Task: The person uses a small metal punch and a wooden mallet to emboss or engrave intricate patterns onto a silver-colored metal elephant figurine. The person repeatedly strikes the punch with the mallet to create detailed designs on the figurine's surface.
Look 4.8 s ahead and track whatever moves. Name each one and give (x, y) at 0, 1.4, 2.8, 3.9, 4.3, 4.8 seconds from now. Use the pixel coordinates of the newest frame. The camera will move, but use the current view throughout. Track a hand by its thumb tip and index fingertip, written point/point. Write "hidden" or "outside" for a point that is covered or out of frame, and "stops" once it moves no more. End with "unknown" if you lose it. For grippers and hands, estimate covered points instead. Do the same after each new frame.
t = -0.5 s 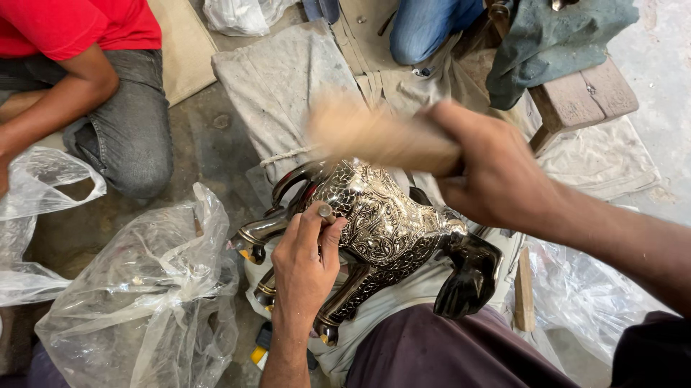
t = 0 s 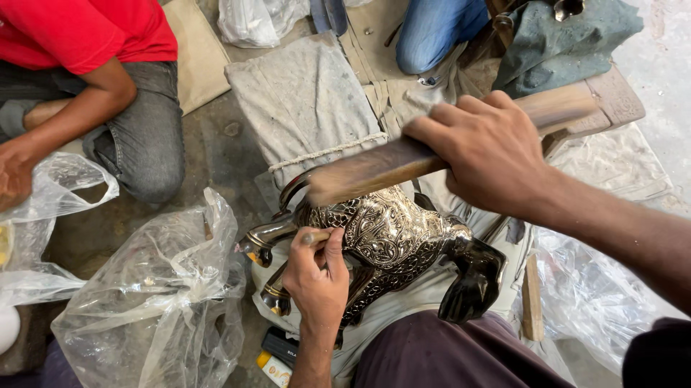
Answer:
wooden mallet stick: (453, 143) (452, 174) (380, 183) (561, 213) (456, 160) (363, 144)
small metal punch: (318, 236) hidden (325, 243) (307, 212) (309, 214) (305, 210)
left hand: (340, 232)/(321, 227) (344, 233)/(334, 230) (343, 240)/(332, 239) (330, 220)/(311, 203) (335, 214)/(316, 208) (333, 212)/(315, 215)
right hand: (436, 144)/(418, 133) (423, 176)/(420, 160) (414, 184)/(394, 163) (543, 237)/(566, 196) (469, 158)/(433, 129) (377, 151)/(318, 131)

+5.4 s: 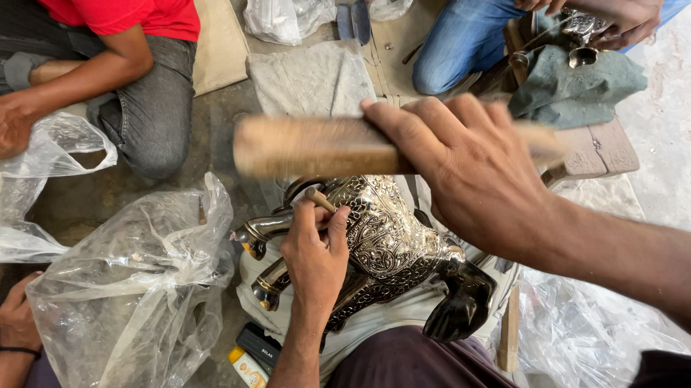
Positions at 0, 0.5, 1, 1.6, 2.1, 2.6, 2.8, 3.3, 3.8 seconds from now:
wooden mallet stick: (399, 147) (436, 151) (486, 145) (455, 158) (431, 117) (410, 132) (418, 125) (425, 163) (435, 172)
small metal punch: (323, 202) (328, 205) (329, 197) (330, 187) (343, 189) (347, 190) (349, 191) (351, 195) (354, 196)
left hand: (347, 210)/(329, 208) (349, 208)/(332, 210) (347, 211)/(334, 210) (348, 204)/(334, 182) (357, 207)/(342, 191) (360, 210)/(344, 198) (362, 210)/(345, 198) (363, 212)/(349, 196) (364, 215)/(354, 190)
right hand: (413, 157)/(372, 121) (428, 163)/(385, 124) (427, 168)/(385, 126) (469, 179)/(482, 161) (427, 168)/(431, 133) (436, 168)/(430, 150) (437, 169)/(432, 146) (446, 175)/(437, 152) (447, 170)/(446, 160)

